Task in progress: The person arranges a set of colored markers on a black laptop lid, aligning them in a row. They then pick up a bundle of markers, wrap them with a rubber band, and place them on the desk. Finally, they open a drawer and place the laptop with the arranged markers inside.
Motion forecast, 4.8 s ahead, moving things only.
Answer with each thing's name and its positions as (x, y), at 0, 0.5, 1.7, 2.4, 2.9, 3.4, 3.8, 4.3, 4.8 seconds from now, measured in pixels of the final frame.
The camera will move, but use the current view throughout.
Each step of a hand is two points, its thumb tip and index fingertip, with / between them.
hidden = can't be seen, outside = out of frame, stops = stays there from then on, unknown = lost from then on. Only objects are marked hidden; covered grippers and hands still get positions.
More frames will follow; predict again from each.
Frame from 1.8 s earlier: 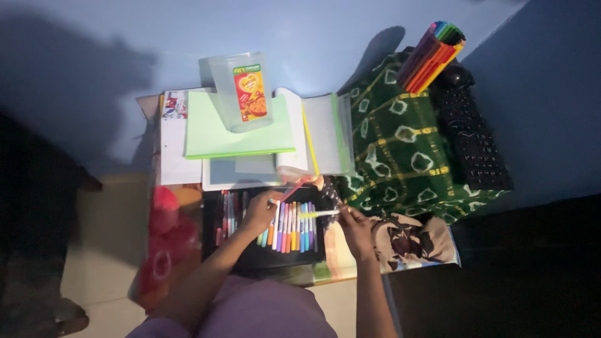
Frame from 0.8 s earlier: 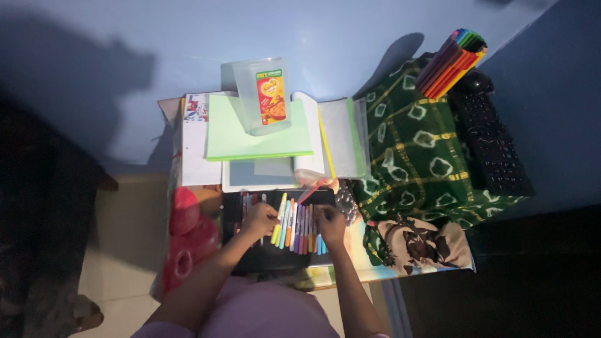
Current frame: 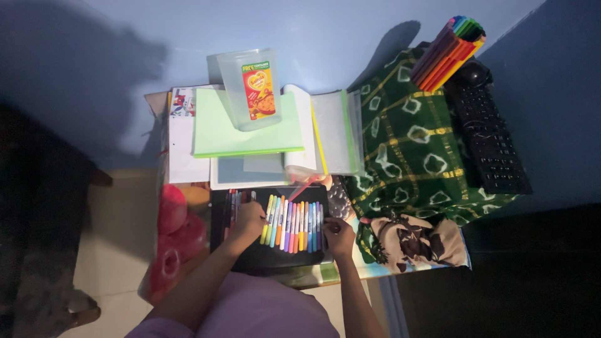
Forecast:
clear plastic file folder with green edge: (332, 133) (332, 133) (332, 133) (332, 133) (331, 129) (313, 116) (332, 133) stops
left hand: (267, 220)/(263, 217) (268, 225)/(263, 220) (293, 251)/(291, 209) (303, 211)/(306, 177) (321, 176)/(310, 141) (318, 177)/(319, 149) (310, 174)/(319, 148) (276, 224)/(271, 202) (274, 235)/(272, 218)
right hand: (323, 227)/(328, 220) (323, 226)/(326, 220) (293, 237)/(302, 211) (340, 185)/(336, 183) (332, 162)/(332, 164) (320, 172)/(321, 153) (332, 174)/(329, 174) (334, 212)/(334, 205) (323, 233)/(328, 225)

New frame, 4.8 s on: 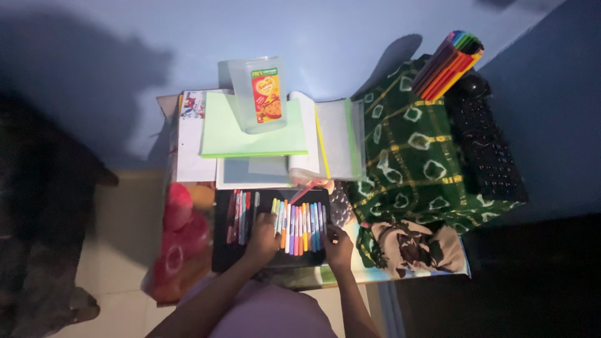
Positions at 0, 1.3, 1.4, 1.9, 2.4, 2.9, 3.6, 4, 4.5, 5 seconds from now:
left hand: (275, 234)/(275, 217) (291, 263)/(294, 226) (289, 263)/(294, 227) (306, 258)/(318, 234) (359, 293)/(382, 282) (372, 303)/(374, 284) (366, 286)/(357, 275) (363, 279)/(359, 271) (363, 275)/(361, 272) (365, 287)/(363, 284)
right hand: (323, 235)/(329, 227) (301, 244)/(312, 223) (294, 248)/(305, 225) (327, 260)/(338, 244) (392, 293)/(393, 288) (396, 288)/(388, 283) (384, 277)/(376, 269) (380, 276)/(373, 269) (373, 273)/(372, 267) (374, 282)/(373, 281)

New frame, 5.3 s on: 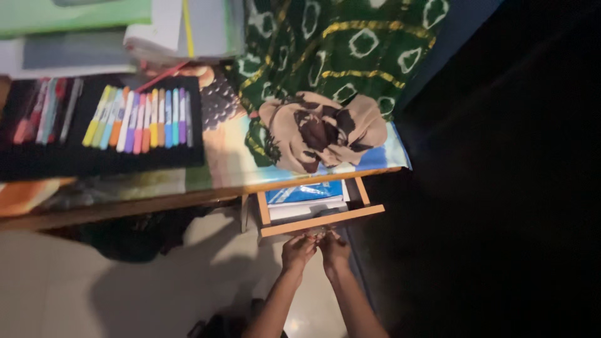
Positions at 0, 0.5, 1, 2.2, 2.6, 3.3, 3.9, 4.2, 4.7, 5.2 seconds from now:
grey marker: (189, 118) (189, 118) (189, 118) (189, 118) (200, 119) (203, 121) (315, 190) (321, 191) (301, 204) (283, 194)
wooden desk drawer: (317, 208) (323, 205) (331, 236) stops
left hand: (312, 239)/(311, 236) (323, 239)/(322, 240) (302, 272)/(302, 236) (201, 192)/(176, 149) (196, 176)/(181, 141) (199, 180)/(191, 146) (287, 224)/(290, 199) (295, 213)/(298, 203) (280, 211)/(279, 197) (272, 214)/(264, 195)
right hand: (329, 232)/(325, 230) (333, 232)/(329, 228) (327, 251)/(339, 222) (195, 164)/(189, 142) (200, 150)/(201, 139) (213, 147)/(218, 138) (351, 182)/(350, 178) (355, 184)/(352, 178) (326, 214)/(325, 209) (292, 197)/(299, 196)

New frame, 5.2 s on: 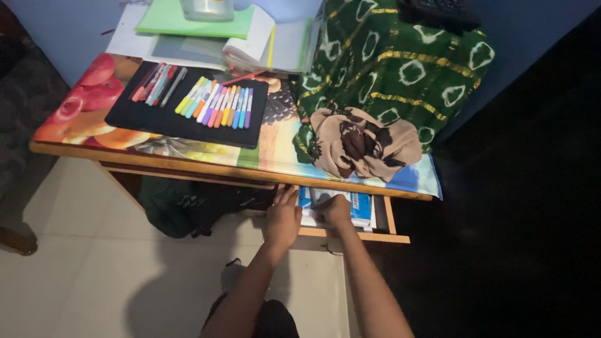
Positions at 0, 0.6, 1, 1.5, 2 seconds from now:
left hand: (300, 208)/(296, 191) (298, 211)/(297, 191) (297, 211)/(298, 191) (287, 212)/(294, 200) (238, 158)/(245, 145)
right hand: (319, 208)/(325, 209) (303, 209)/(314, 214) (310, 209)/(317, 214) (314, 198)/(317, 197) (261, 146)/(261, 136)

